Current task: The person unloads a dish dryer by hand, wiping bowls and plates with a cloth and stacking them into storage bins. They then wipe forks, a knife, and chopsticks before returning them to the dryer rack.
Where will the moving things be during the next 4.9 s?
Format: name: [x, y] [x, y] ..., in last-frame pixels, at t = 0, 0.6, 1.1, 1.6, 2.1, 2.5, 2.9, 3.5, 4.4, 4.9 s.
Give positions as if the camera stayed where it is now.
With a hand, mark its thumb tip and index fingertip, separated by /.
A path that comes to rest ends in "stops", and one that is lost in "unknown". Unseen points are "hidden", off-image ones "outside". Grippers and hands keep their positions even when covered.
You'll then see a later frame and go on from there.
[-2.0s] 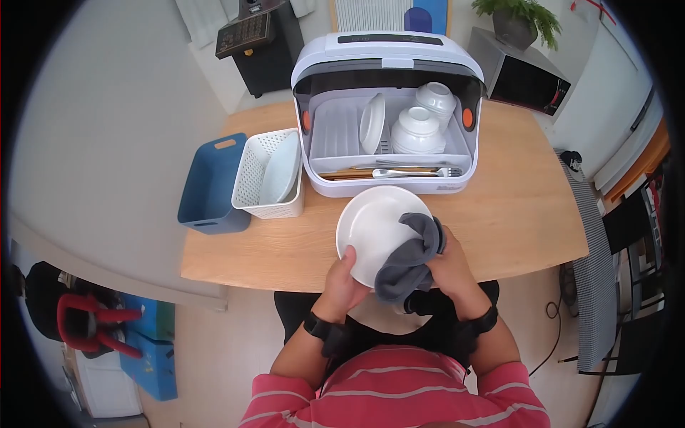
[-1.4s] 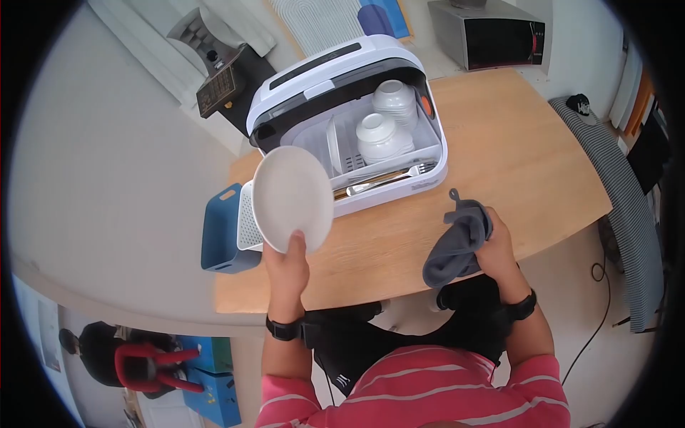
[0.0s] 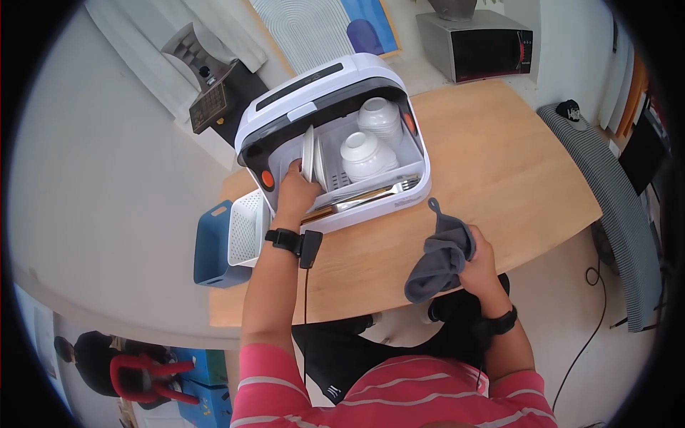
pale blue square plate: hidden hidden hidden hidden [260, 212] [231, 216] [349, 261] [354, 275] [332, 268] [341, 277]
gray cloth: [440, 258] [439, 259] [439, 259] [440, 257] [438, 258] [439, 257] [426, 233] [402, 248] [355, 295] [401, 250]
left hand: [311, 182]/[301, 161] [300, 177]/[295, 162] [320, 186]/[305, 162] [285, 204]/[273, 183] [269, 222]/[264, 222] [240, 234]/[237, 227] [340, 307]/[347, 293] [315, 275]/[345, 260] [296, 277]/[336, 259] [298, 289]/[332, 266]
right hand: [443, 250]/[449, 232] [442, 249]/[449, 231] [441, 250]/[448, 231] [441, 252]/[450, 231] [443, 249]/[451, 230] [443, 248]/[450, 230] [419, 230]/[408, 225] [385, 254]/[388, 233] [369, 319]/[347, 296] [383, 264]/[389, 242]

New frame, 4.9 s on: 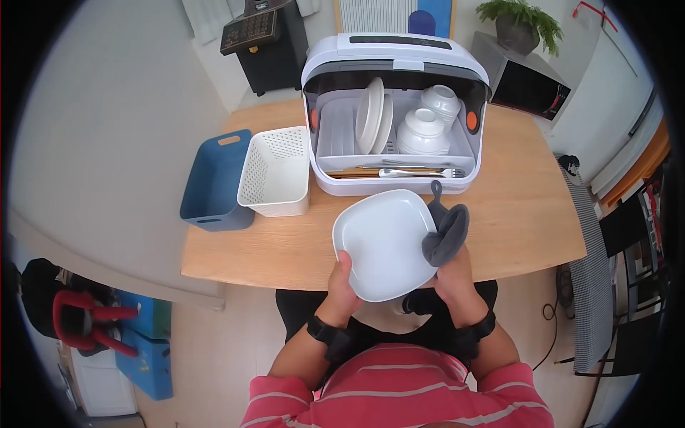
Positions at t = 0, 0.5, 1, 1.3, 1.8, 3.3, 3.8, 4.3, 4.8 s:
pale blue square plate: [385, 245] [369, 234] [373, 225] [341, 148] [345, 108] [338, 109] [334, 114] stops
gray cloth: [445, 231] [411, 263] [418, 266] [472, 249] [481, 255] [480, 255] [490, 249] [391, 255] [376, 250]
left hand: [339, 249]/[370, 232] [344, 270]/[354, 241] [355, 260]/[347, 226] [319, 187]/[313, 154] [332, 120]/[328, 103] [339, 134]/[319, 113] [338, 205]/[329, 188] [362, 242]/[369, 238] [344, 242]/[351, 235]
right hand: [427, 241]/[432, 221] [395, 265]/[400, 245] [412, 268]/[418, 240] [466, 247]/[474, 231] [481, 253]/[488, 241] [481, 251]/[490, 239] [489, 240]/[486, 232] [420, 235]/[413, 224] [410, 94]/[410, 63]

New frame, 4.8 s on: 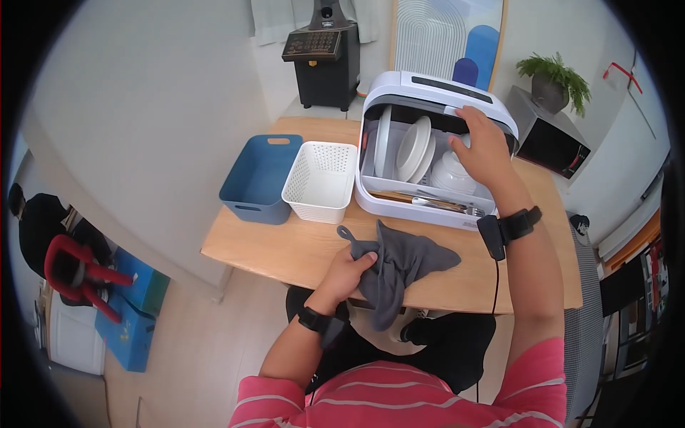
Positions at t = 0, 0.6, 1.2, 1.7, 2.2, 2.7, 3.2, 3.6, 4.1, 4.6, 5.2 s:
gray cloth: [398, 266] [396, 267] [385, 278] [406, 255] [426, 273] [417, 272] stops
tinted dish dryer lid: [442, 113] [437, 149] [437, 157] stops
left hand: [373, 254]/[379, 249] [372, 254]/[380, 250] [375, 259]/[382, 254] [329, 240]/[339, 228] [373, 279]/[380, 257] [401, 249]/[400, 226] [390, 250]/[388, 225] [364, 248]/[363, 230] [332, 244]/[332, 241] stops
right hand: [455, 137]/[459, 111] [438, 197]/[448, 192] [406, 248]/[391, 234] [481, 246]/[476, 233] [470, 276]/[469, 266] [450, 261]/[459, 242] [466, 261]/[474, 244] [484, 266]/[493, 249] [510, 279]/[514, 274] [510, 280]/[514, 276] [460, 246]/[468, 228]

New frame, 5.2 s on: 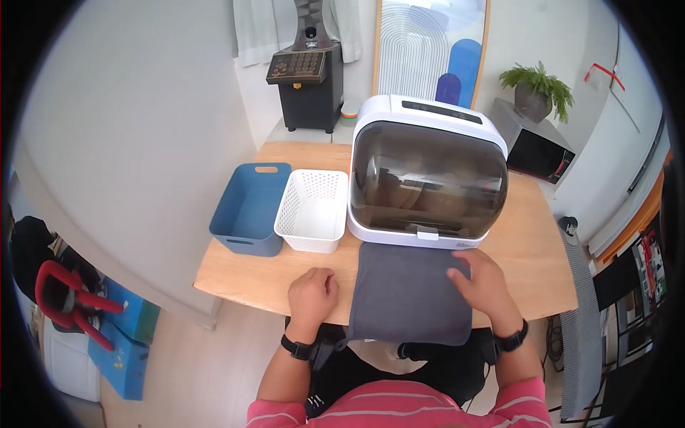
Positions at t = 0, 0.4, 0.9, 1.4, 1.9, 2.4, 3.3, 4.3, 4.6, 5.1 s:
pale blue square plate: hidden hidden [375, 172] [375, 172] [375, 172] [375, 172] [372, 167] [301, 211] [304, 197] [309, 208]
tinted dish dryer lid: [428, 180] [428, 180] [430, 162] [433, 142] [435, 138] stops
right hand: [456, 269]/[463, 251] [422, 249]/[415, 245] [450, 209]/[445, 198] [469, 179]/[478, 156] [472, 173]/[477, 155] [446, 191]/[451, 176] [364, 155]/[380, 150] [339, 228]/[329, 219] [336, 221]/[329, 220] [335, 228]/[333, 224]

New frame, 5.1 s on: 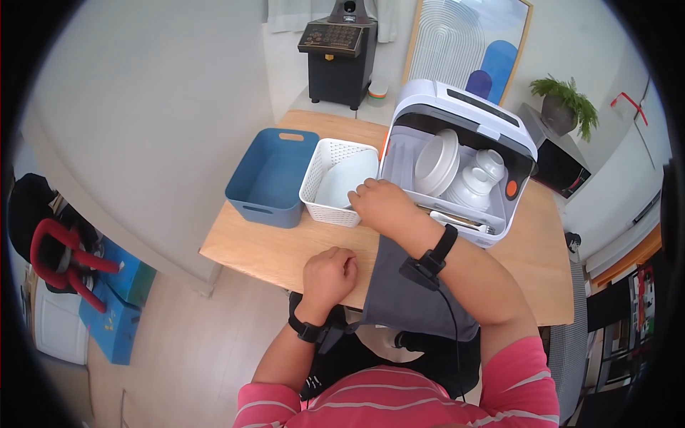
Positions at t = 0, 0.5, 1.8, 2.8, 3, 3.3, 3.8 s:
large round white plate: [436, 162] [436, 162] [354, 179] [345, 178] [347, 178] [353, 176] [353, 176]
pale blue square plate: [347, 181] [364, 195] stops
right hand: [363, 206]/[361, 202] [405, 180]/[402, 169] [399, 196]/[392, 185] [368, 194]/[362, 193] [370, 197]/[367, 196] [438, 162]/[444, 147] [449, 166]/[452, 170]

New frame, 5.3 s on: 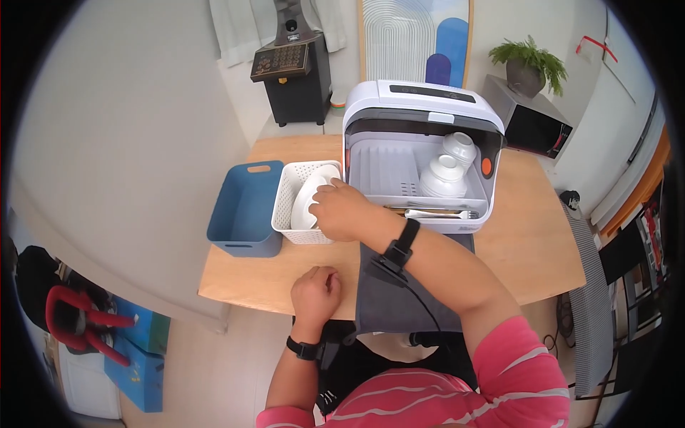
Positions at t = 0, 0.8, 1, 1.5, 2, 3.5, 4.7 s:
small white bowl: [446, 168] [445, 168] [443, 168] [445, 168] [450, 159] [382, 262] hidden
left hand: [335, 276]/[334, 275] [336, 275]/[335, 273] [336, 275]/[335, 273] [336, 275]/[335, 274] [335, 275]/[334, 273] [370, 254]/[376, 250] [314, 200]/[300, 195]
right hand: [330, 220]/[326, 216] [440, 175]/[449, 149] [434, 178]/[443, 151] [440, 183]/[444, 156] [442, 177]/[449, 148] [401, 294]/[412, 249] [493, 263]/[497, 259]

